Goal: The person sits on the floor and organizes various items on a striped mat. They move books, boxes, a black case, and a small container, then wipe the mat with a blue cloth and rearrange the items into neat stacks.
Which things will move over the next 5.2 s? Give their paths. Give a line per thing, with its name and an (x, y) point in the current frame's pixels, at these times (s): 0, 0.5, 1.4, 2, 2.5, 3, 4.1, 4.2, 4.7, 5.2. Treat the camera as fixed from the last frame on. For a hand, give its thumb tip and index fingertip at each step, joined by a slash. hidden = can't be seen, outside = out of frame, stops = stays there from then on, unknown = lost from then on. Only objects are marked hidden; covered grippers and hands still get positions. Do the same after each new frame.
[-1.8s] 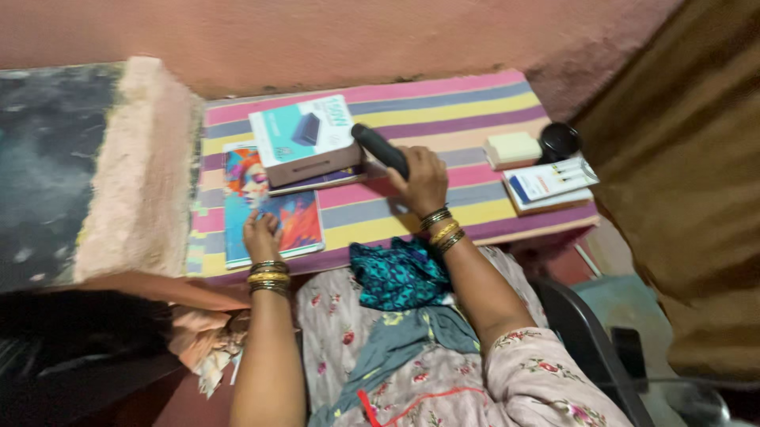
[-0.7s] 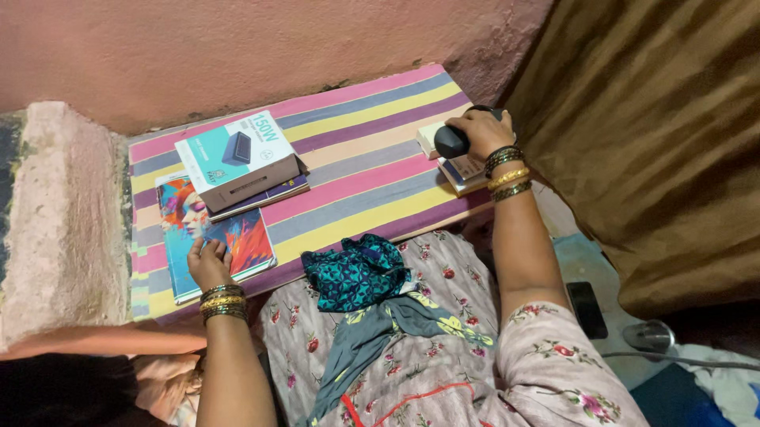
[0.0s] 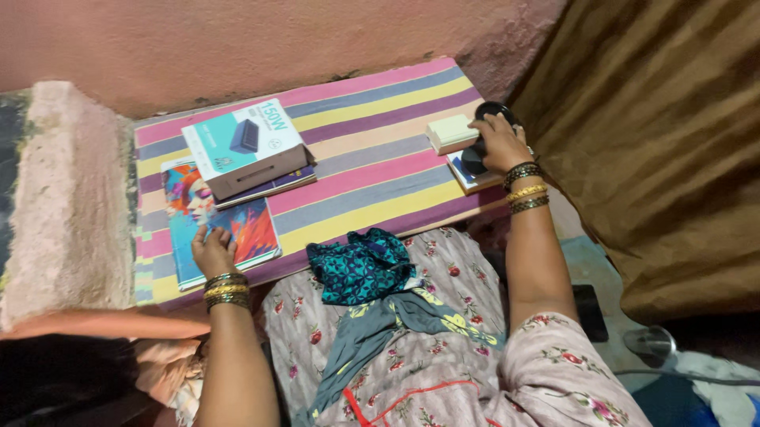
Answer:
white and teal 150W charger box: (246, 146) (248, 146) (255, 167) (257, 176) (241, 197) (247, 198) (362, 114) (375, 96) (427, 82) (442, 80)
left hand: (216, 229)/(204, 225) (222, 230)/(209, 226) (223, 215)/(209, 202) (216, 215)/(211, 209) (184, 232)/(180, 215) (198, 231)/(171, 205) (210, 218)/(201, 208) (211, 219)/(201, 208) (214, 220)/(204, 209) (216, 216)/(205, 208)
right hand: (490, 160)/(473, 127) (273, 160)/(290, 118) (306, 183)/(313, 152) (311, 194)/(320, 140) (309, 215)/(302, 155) (307, 216)/(301, 147) (328, 156)/(323, 129) (357, 146)/(345, 114) (410, 114)/(399, 93) (420, 108)/(412, 89)

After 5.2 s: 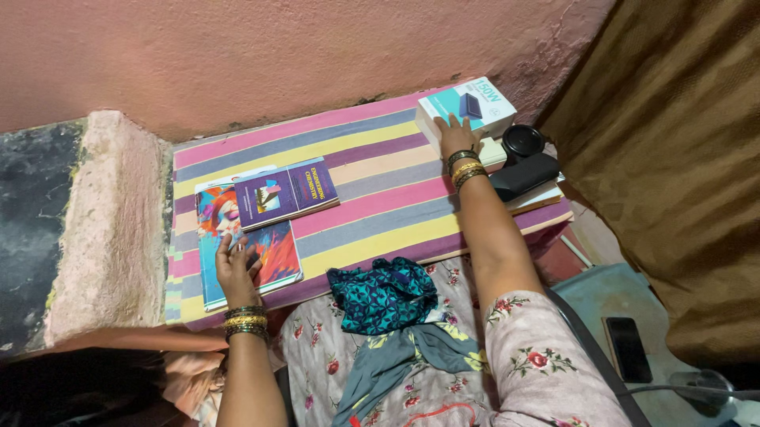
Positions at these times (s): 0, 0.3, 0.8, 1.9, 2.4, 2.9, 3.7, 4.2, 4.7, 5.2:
white and teal 150W charger box: (467, 113) (477, 112) (453, 160) stops
purple textbook: (286, 193) (286, 193) (286, 193) (393, 88) (480, 106) (483, 105) (466, 132) stops
notebook with colorful portrait cover: (247, 236) (247, 236) (247, 236) (247, 236) (247, 236) (247, 236) (246, 233) (246, 235) (264, 220) (304, 210)
left hand: (239, 245)/(229, 236) (241, 245)/(231, 235) (253, 250)/(241, 238) (248, 250)/(243, 242) (253, 253)/(246, 245) (252, 255)/(244, 246) (209, 270)/(187, 268) (197, 274)/(173, 276) (238, 264)/(214, 250) (272, 253)/(257, 245)
right hand: (445, 136)/(437, 117) (454, 136)/(448, 115) (339, 202)/(346, 187) (416, 94)/(413, 92) (493, 117)/(493, 118) (494, 119)/(493, 121) (284, 281)/(279, 247) (300, 255)/(306, 232) (309, 250)/(311, 230) (338, 224)/(346, 202)

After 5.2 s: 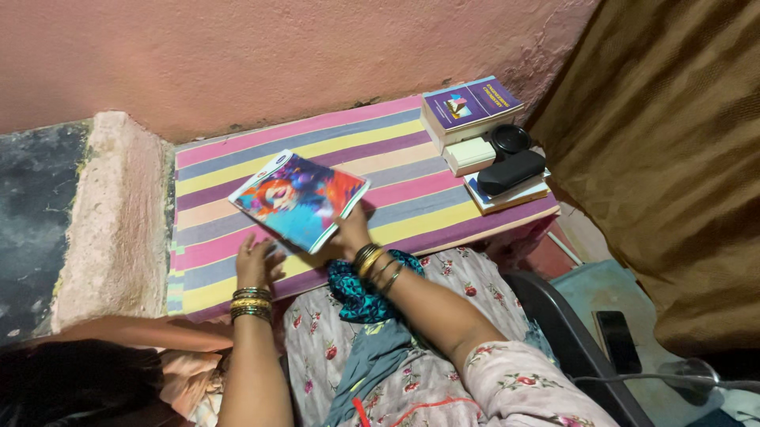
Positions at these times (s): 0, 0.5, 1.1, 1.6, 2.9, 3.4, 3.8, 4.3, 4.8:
notebook with colorful portrait cover: (299, 200) (458, 71) (500, 125) (493, 127) stops
teal patterned cloth: (370, 287) (370, 287) (370, 287) (370, 287) (345, 199) (310, 236) (318, 236) (328, 245) (331, 230)
left hand: (268, 244)/(252, 237) (249, 245)/(236, 238) (248, 246)/(237, 238) (247, 246)/(237, 238) (300, 233)/(292, 210) (285, 220)/(281, 212) (305, 222)/(280, 203) (317, 226)/(320, 226) (290, 225)/(282, 210)
right hand: (332, 214)/(339, 193) (490, 99)/(499, 80) (525, 155)/(528, 147) (544, 168)/(562, 177) (379, 210)/(374, 180) (334, 239)/(337, 221) (340, 234)/(327, 232) (331, 244)/(330, 230) (339, 242)/(343, 211)

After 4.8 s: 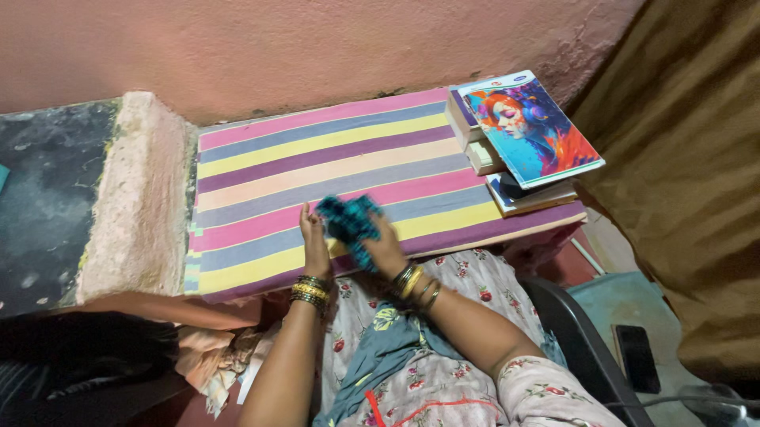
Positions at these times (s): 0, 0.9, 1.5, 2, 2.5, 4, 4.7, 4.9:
teal patterned cloth: (351, 225) (398, 136) (215, 278) (388, 116) (364, 120) (341, 271) (366, 270) (368, 270)
left hand: (311, 217)/(304, 201) (401, 298)/(401, 291) (417, 327)/(404, 319) (416, 311)/(411, 298) (413, 312)/(407, 298) (438, 352)/(439, 339) (395, 254)/(395, 246) (386, 246)/(382, 231)
right hand: (358, 236)/(364, 205) (374, 146)/(387, 130) (223, 297)/(205, 282) (367, 130)/(378, 112) (333, 128)/(340, 115) (331, 298)/(321, 274) (552, 174)/(577, 179) (552, 173)/(568, 173)

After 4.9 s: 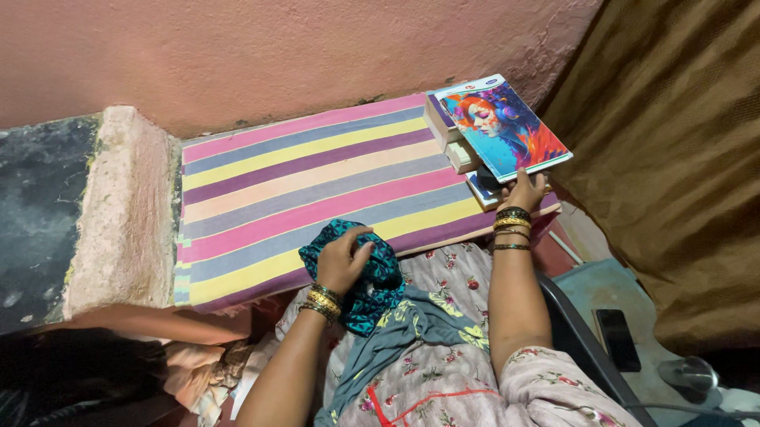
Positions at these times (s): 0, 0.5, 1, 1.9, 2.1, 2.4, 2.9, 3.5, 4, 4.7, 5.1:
notebook with colorful portrait cover: (501, 127) (503, 125) (473, 128) (278, 212) (281, 213) (273, 213) (256, 216) (248, 226) stops
teal patterned cloth: (355, 270) (367, 286) (359, 288) (379, 281) (338, 275) (342, 279) (337, 278) (354, 288) (362, 278) (371, 291) (368, 288)
left hand: (371, 245)/(367, 231) (389, 279)/(387, 256) (361, 251)/(350, 225) (386, 290)/(377, 256) (384, 299)/(371, 267) (384, 304)/(371, 275) (382, 305)/(371, 277) (397, 298)/(389, 260) (393, 298)/(389, 264) (383, 263)/(380, 256) (366, 266)/(356, 238)
right hand: (522, 169)/(536, 169) (515, 164)/(527, 154) (473, 149)/(478, 143) (302, 247)/(296, 249) (311, 234)/(319, 204) (298, 245)/(307, 202) (283, 247)/(289, 205) (268, 273)/(261, 233) (266, 275)/(253, 242) (369, 187)/(366, 180) (433, 127)/(416, 136)

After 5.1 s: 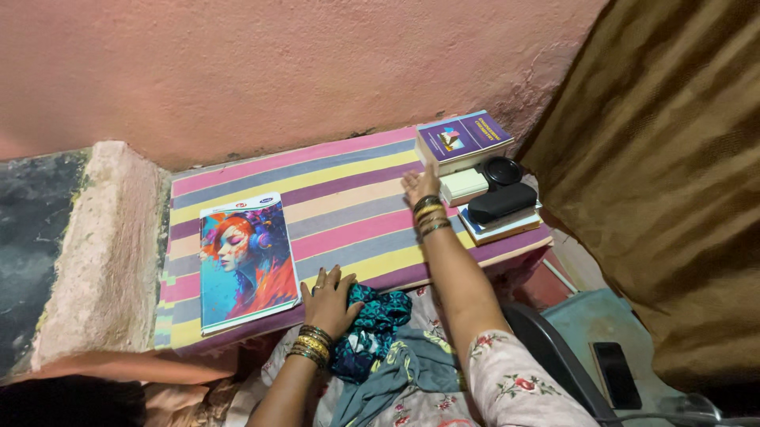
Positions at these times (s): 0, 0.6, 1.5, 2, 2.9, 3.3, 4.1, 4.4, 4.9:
purple textbook: (464, 135) (454, 140) (364, 213) (361, 212) (363, 220) (364, 221) (363, 224) (363, 226) (353, 226)
left hand: (362, 304)/(353, 276) (361, 308)/(352, 279) (358, 306)/(352, 283) (357, 312)/(351, 286) (307, 282)/(293, 258) (297, 289)/(280, 264) (295, 291)/(279, 266) (296, 291)/(280, 266) (301, 289)/(278, 264)
right hand: (431, 162)/(415, 170) (427, 158)/(419, 164) (392, 210)/(400, 204) (381, 218)/(407, 192) (407, 208)/(409, 204) (398, 214)/(408, 199) (403, 215)/(403, 212) (400, 215)/(402, 209) (395, 222)/(390, 215)

